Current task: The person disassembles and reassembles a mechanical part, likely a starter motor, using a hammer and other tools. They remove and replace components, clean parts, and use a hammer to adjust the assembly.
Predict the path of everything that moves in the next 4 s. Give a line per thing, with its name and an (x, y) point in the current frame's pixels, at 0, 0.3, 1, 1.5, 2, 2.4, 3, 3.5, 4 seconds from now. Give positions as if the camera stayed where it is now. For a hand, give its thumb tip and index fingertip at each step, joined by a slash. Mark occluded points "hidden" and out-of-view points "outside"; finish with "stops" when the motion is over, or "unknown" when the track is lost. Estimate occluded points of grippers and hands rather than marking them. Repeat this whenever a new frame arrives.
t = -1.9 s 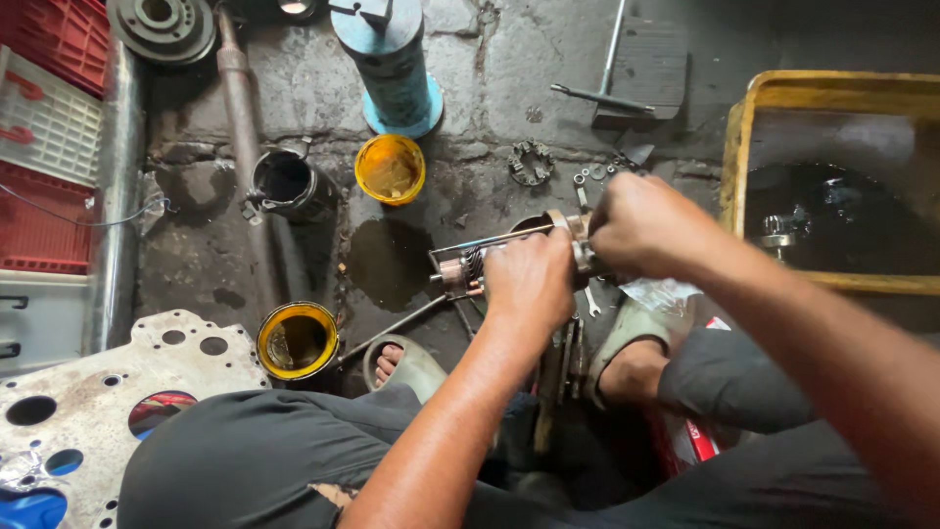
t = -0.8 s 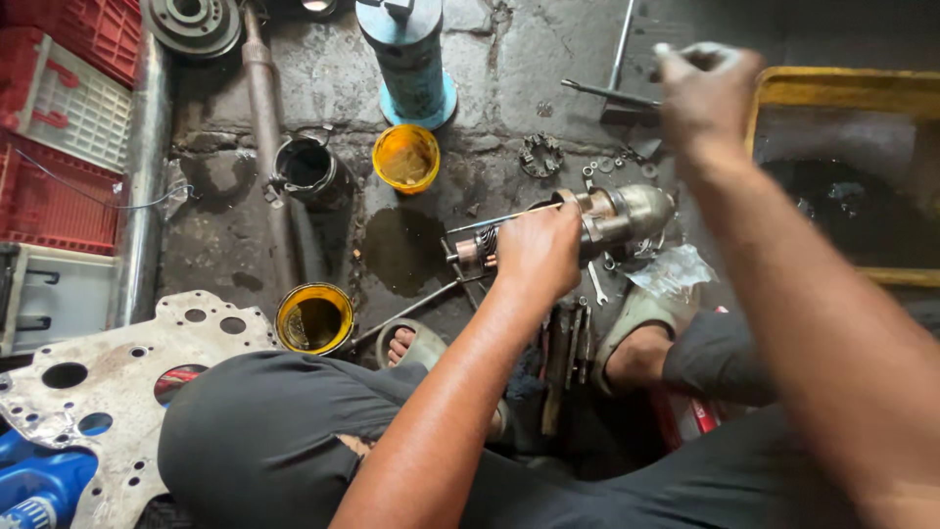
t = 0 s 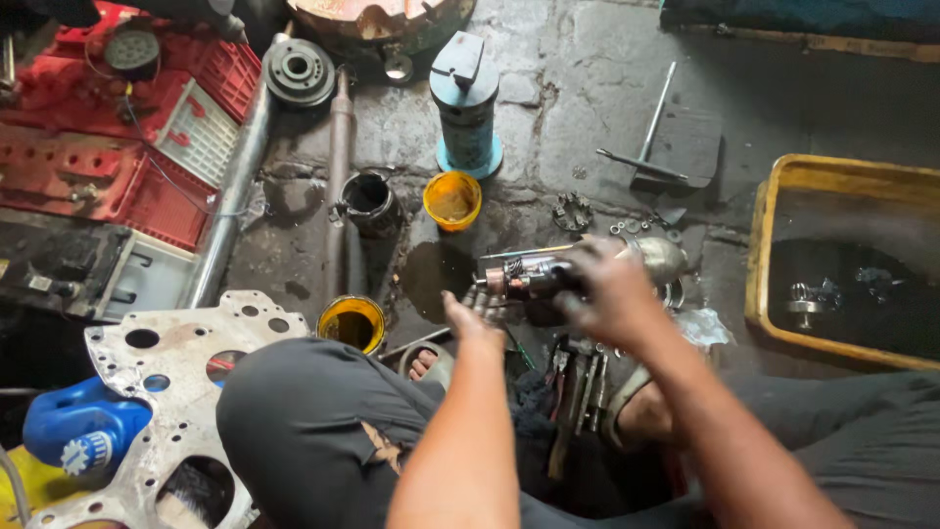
starter motor assembly: (580, 270) (581, 267) (584, 240) (616, 241) (629, 252) (646, 248) (638, 253) (628, 256) (628, 233)
left hand: (445, 288)/(476, 282) (458, 264)/(494, 253) (507, 194)/(546, 194) (548, 205)/(577, 201) (580, 215)/(586, 232) (619, 208)/(607, 216) (616, 195)/(588, 190) (639, 223)/(569, 200) (631, 279)/(569, 197)
right hand: (563, 300)/(563, 252) (552, 277)/(544, 250) (614, 269)/(637, 223) (644, 262)/(656, 224) (676, 235)/(682, 221) (705, 236)/(673, 214) (680, 222)/(659, 221) (670, 222)/(651, 223) (679, 201)/(675, 200)

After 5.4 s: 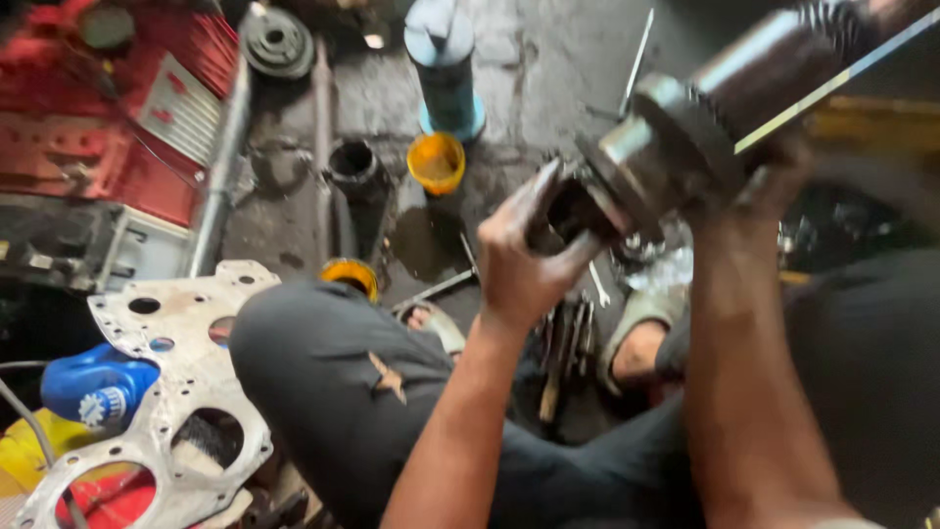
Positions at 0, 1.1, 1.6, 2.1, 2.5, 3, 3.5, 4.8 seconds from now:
starter motor assembly: (698, 125) (645, 155) (649, 154) (639, 163) (619, 167) (620, 163) (628, 165) (528, 127)
left hand: (594, 231)/(554, 161) (546, 227)/(553, 206) (588, 251)/(585, 229) (567, 260)/(573, 249) (594, 267)/(578, 239) (603, 265)/(574, 234) (587, 274)/(579, 250) (495, 198)/(527, 151)
right hand: (765, 107)/(752, 73) (727, 111)/(710, 92) (735, 110)/(704, 100) (726, 101)/(685, 99) (694, 102)/(665, 116) (693, 103)/(658, 104) (699, 107)/(668, 107) (670, 282)/(690, 212)

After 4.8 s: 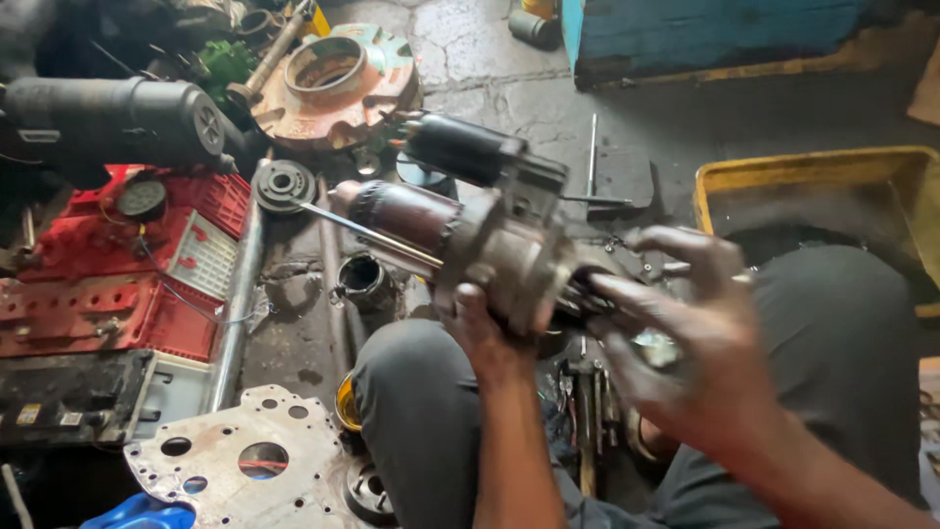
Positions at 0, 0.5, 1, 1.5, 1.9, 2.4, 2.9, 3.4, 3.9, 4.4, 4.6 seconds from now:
starter motor assembly: (477, 235) (457, 251) (482, 250) (513, 257) (528, 255) (573, 257) (587, 250) (591, 248) (592, 254) (605, 254) (592, 256)
left hand: (462, 291)/(483, 249) (395, 303)/(407, 258) (494, 289)/(422, 249) (473, 267)/(441, 235) (459, 258)/(472, 226) (503, 260)/(525, 224) (524, 253)/(539, 215) (528, 254)/(547, 211) (526, 257)/(542, 212) (506, 264)/(538, 211) (496, 257)/(528, 215)
right hand: (606, 332)/(603, 277) (578, 291)/(573, 243) (552, 318)/(563, 278) (593, 316)/(595, 263) (629, 310)/(609, 267) (697, 322)/(693, 274) (725, 310)/(710, 274) (716, 318)/(711, 280) (703, 328)/(703, 282) (732, 336)/(743, 276) (739, 353)/(808, 240)

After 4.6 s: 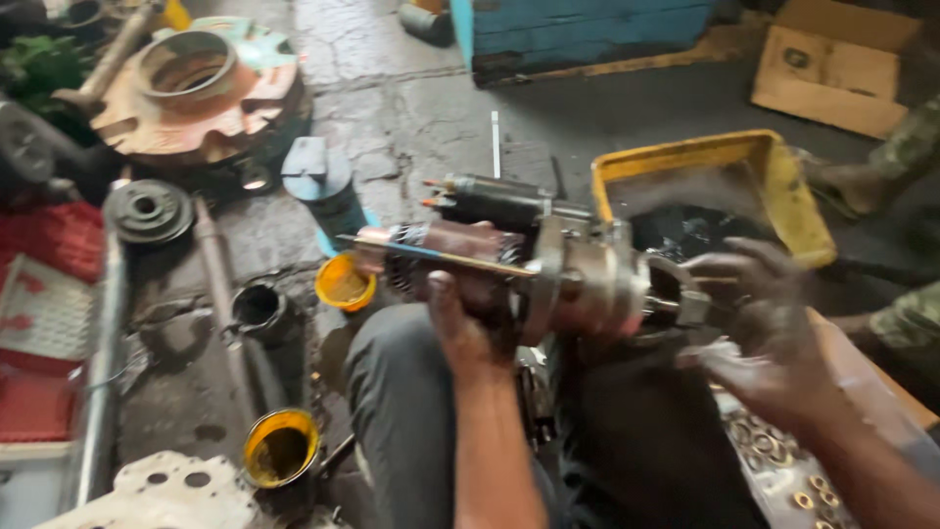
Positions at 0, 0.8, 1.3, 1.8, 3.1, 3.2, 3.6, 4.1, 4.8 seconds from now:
left hand: (434, 285)/(461, 233) (486, 290)/(505, 230) (502, 289)/(502, 228) (504, 286)/(502, 224) (494, 279)/(506, 223) (491, 277)/(502, 223) (487, 277)/(503, 220) stops
right hand: (684, 356)/(731, 240) (657, 366)/(677, 288) (669, 329)/(673, 299) (654, 342)/(644, 297) (672, 342)/(660, 290) (648, 330)/(632, 275) (641, 338)/(645, 290) (645, 347)/(653, 301) (646, 346)/(659, 307)

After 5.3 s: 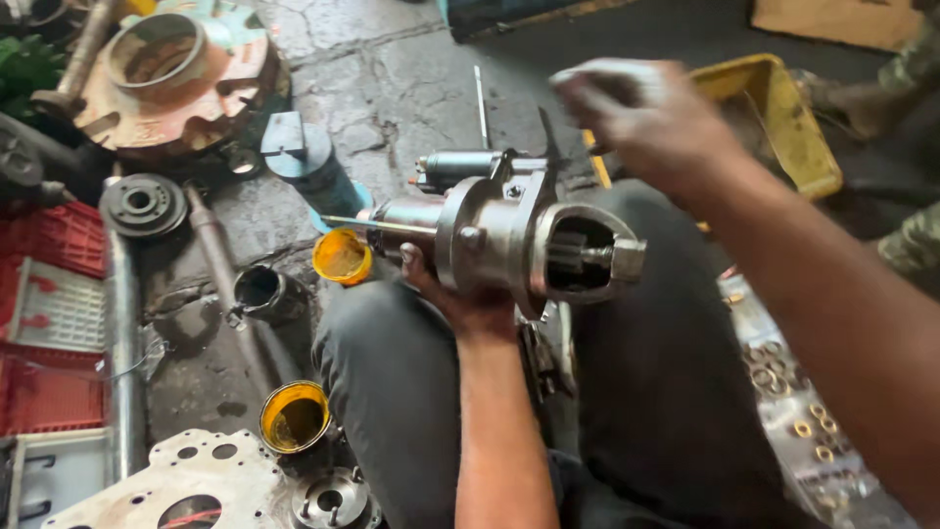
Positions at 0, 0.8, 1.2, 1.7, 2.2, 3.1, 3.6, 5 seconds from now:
starter motor assembly: (496, 235) (412, 199) (409, 220) (395, 235) (414, 245) (451, 243) stops
dark cleaning rag: hidden (462, 378) (462, 378) (462, 378) (462, 378) (462, 378) (511, 381) (251, 304)
left hand: (406, 255)/(439, 207) (488, 270)/(428, 235) (492, 282)/(431, 244) (477, 279)/(416, 258) (473, 297)/(427, 265) (448, 348)/(444, 348) (522, 385)/(522, 388) (325, 314)/(358, 269)
right hand: (569, 94)/(554, 97) (438, 192)/(425, 213) (434, 198)/(425, 220) (446, 195)/(437, 213) (444, 187)/(439, 214) (480, 185)/(474, 208) (525, 340)/(536, 360) (293, 333)/(312, 307)

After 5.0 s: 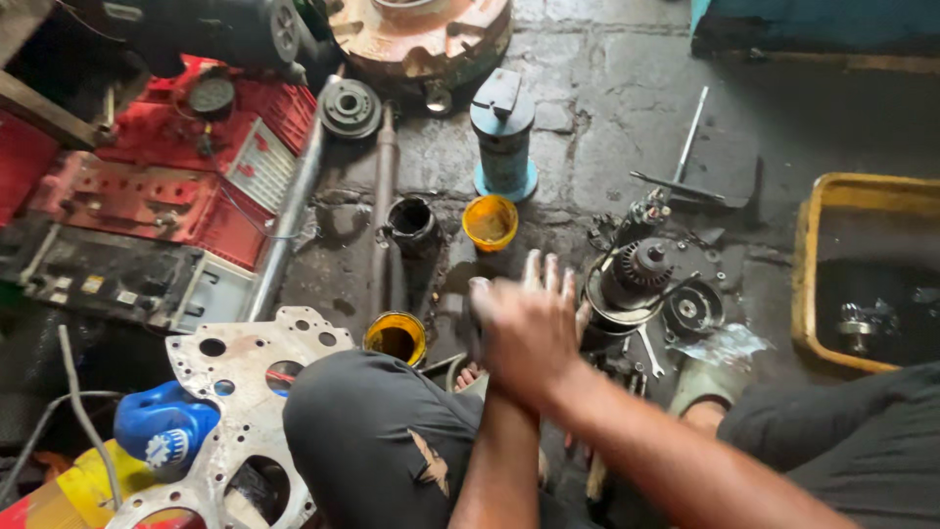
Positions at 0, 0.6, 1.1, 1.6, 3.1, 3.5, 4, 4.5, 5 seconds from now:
starter motor assembly: (632, 272) (632, 272) (632, 272) (632, 272) (605, 283) (614, 277) (624, 280) stops
dark cleaning rag: (482, 326) (466, 293) (469, 254) (609, 200) (591, 246) (651, 239) (693, 255) (678, 302) (660, 317)
left hand: (476, 283)/(527, 261) (423, 274)/(477, 220) (406, 285)/(505, 214) (427, 281)/(507, 208) (631, 335)/(559, 276) (630, 337)/(561, 269) (622, 325)/(579, 273) (621, 323)/(573, 273) (611, 317)/(578, 276)
right hand: (456, 305)/(481, 288) (478, 240)/(500, 247) (513, 230)/(525, 181) (594, 226)/(623, 213) (637, 254)/(650, 250) (689, 265)/(681, 269) (642, 293)/(644, 267) (649, 349)/(649, 316) (638, 350)/(652, 332)

